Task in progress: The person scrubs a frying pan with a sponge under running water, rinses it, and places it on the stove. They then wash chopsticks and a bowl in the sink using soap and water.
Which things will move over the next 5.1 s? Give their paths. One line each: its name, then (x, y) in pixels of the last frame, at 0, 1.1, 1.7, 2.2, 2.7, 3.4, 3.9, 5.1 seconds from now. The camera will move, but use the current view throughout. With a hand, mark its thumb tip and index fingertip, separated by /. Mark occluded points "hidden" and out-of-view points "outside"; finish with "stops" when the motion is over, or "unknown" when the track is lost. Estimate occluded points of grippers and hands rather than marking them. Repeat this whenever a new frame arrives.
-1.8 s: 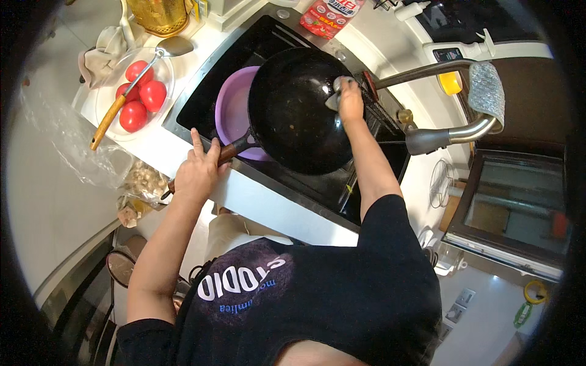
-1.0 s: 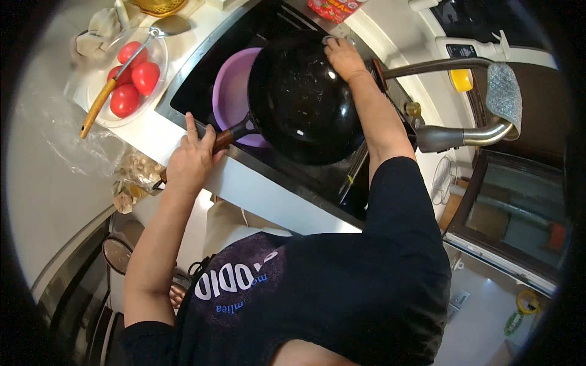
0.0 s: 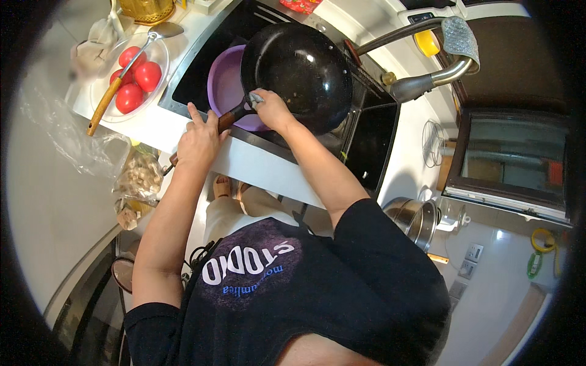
gray scrubbing cloth: (255, 99) (274, 69) (284, 109) (282, 41) (301, 122) (340, 89) (251, 84) (303, 43)
right hand: (257, 106)/(252, 96) (273, 86)/(267, 70) (289, 123)/(279, 112) (282, 38)/(286, 32) (302, 131)/(298, 126) (339, 103)/(339, 97) (253, 95)/(251, 87) (315, 56)/(311, 50)

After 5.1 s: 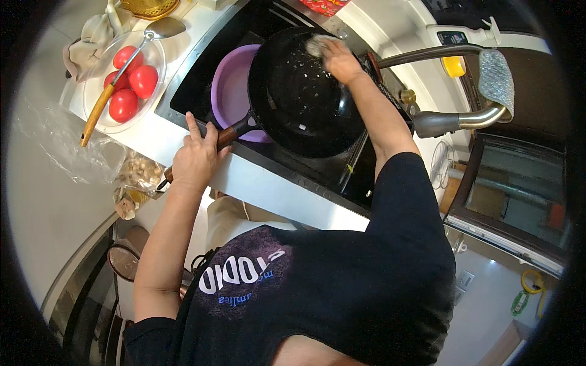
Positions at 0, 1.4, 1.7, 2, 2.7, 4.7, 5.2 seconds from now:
gray scrubbing cloth: (319, 45) (320, 52) (321, 99) (326, 81) (333, 136) (315, 42) (323, 44)
right hand: (330, 61)/(327, 54) (321, 60)/(323, 47) (325, 113)/(321, 103) (333, 82)/(327, 74) (342, 139)/(339, 134) (305, 42)/(311, 41) (330, 60)/(325, 49)

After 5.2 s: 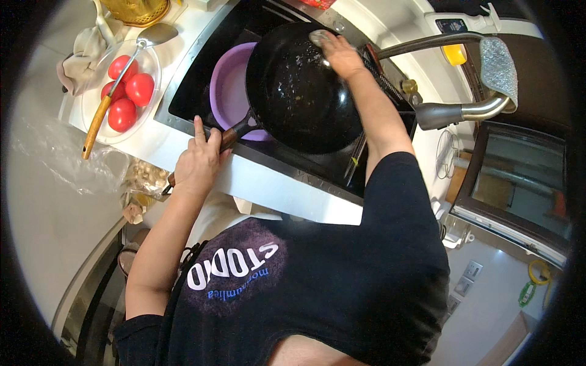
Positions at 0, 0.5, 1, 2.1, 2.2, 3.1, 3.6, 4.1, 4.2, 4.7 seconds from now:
gray scrubbing cloth: (320, 38) (334, 131) (336, 140) (297, 145) (270, 133) (247, 59) (248, 93) (275, 68) (267, 65) (343, 79)
right hand: (329, 55)/(323, 44) (344, 145)/(332, 135) (348, 154)/(334, 145) (307, 150)/(293, 140) (281, 134)/(269, 123) (251, 58)/(257, 49) (253, 92)/(253, 86) (279, 80)/(274, 71) (277, 71)/(271, 63) (347, 82)/(346, 79)

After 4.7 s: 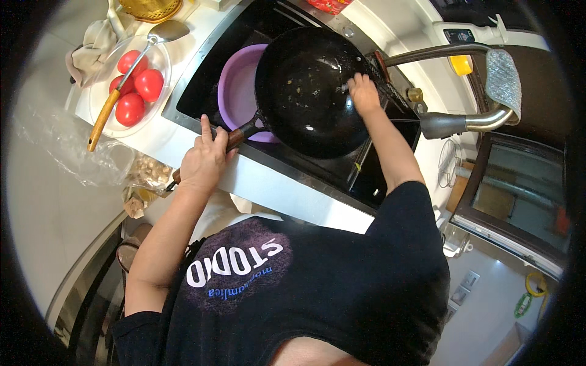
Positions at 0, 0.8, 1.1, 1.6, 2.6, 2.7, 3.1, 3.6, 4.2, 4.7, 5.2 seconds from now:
gray scrubbing cloth: (351, 85) (326, 93) (319, 131) (312, 68) (262, 83) (265, 104) (366, 119) (268, 108) (343, 41) (327, 72) (363, 60)
right hand: (354, 88)/(354, 85) (325, 106)/(322, 91) (322, 138)/(318, 131) (314, 83)/(309, 65) (256, 94)/(258, 82) (263, 114)/(264, 102) (359, 132)/(358, 126) (258, 126)/(268, 101) (320, 31)/(345, 34) (311, 86)/(322, 73) (366, 76)/(362, 62)

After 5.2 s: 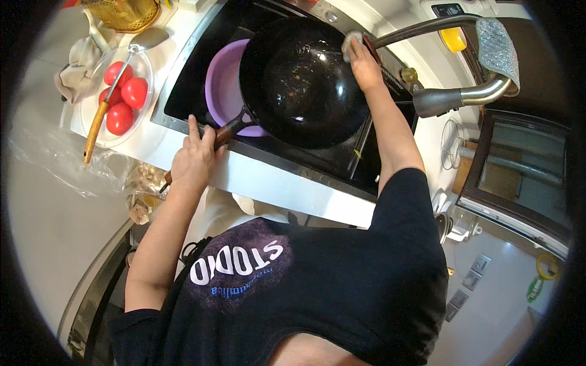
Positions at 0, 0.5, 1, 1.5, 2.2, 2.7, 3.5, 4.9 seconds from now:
gray scrubbing cloth: (352, 45) (353, 131) (277, 89) (344, 66) (271, 58) (313, 105) (301, 57) (338, 96)
right hand: (357, 60)/(351, 47) (349, 140)/(352, 126) (291, 89)/(280, 79) (349, 77)/(344, 71) (279, 74)/(274, 58) (325, 120)/(315, 110) (300, 71)/(298, 60) (341, 89)/(342, 80)

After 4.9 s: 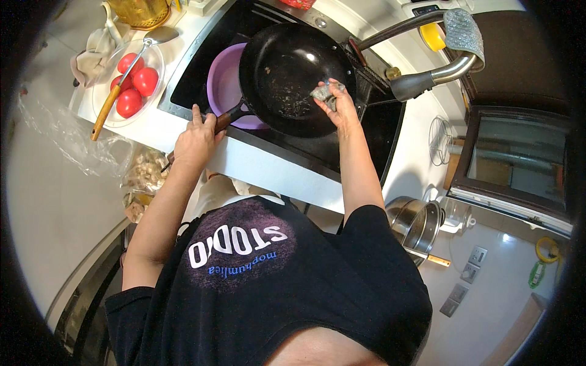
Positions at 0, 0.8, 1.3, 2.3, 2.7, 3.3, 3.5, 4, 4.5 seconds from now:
black wok with wooden handle: (298, 81) (298, 80) (299, 81) (301, 80) (299, 80) (291, 70) (299, 59) (330, 44) (344, 45)
gray scrubbing cloth: (327, 93) (288, 96) (338, 105) (371, 132) (337, 140) (336, 121) (334, 120) hidden hidden
left hand: (221, 133)/(208, 120) (221, 132)/(209, 119) (220, 132)/(208, 120) (219, 131)/(207, 121) (217, 132)/(208, 118) (234, 152)/(229, 148) (256, 148)/(256, 138) (381, 174)/(359, 148) (398, 179)/(373, 154)
right hand: (329, 87)/(330, 79) (302, 109)/(297, 95) (349, 102)/(335, 96) (381, 113)/(370, 123) (346, 113)/(336, 128) (342, 96)/(340, 101) (337, 93)/(333, 96) (311, 82)/(297, 78) (307, 89)/(294, 85)

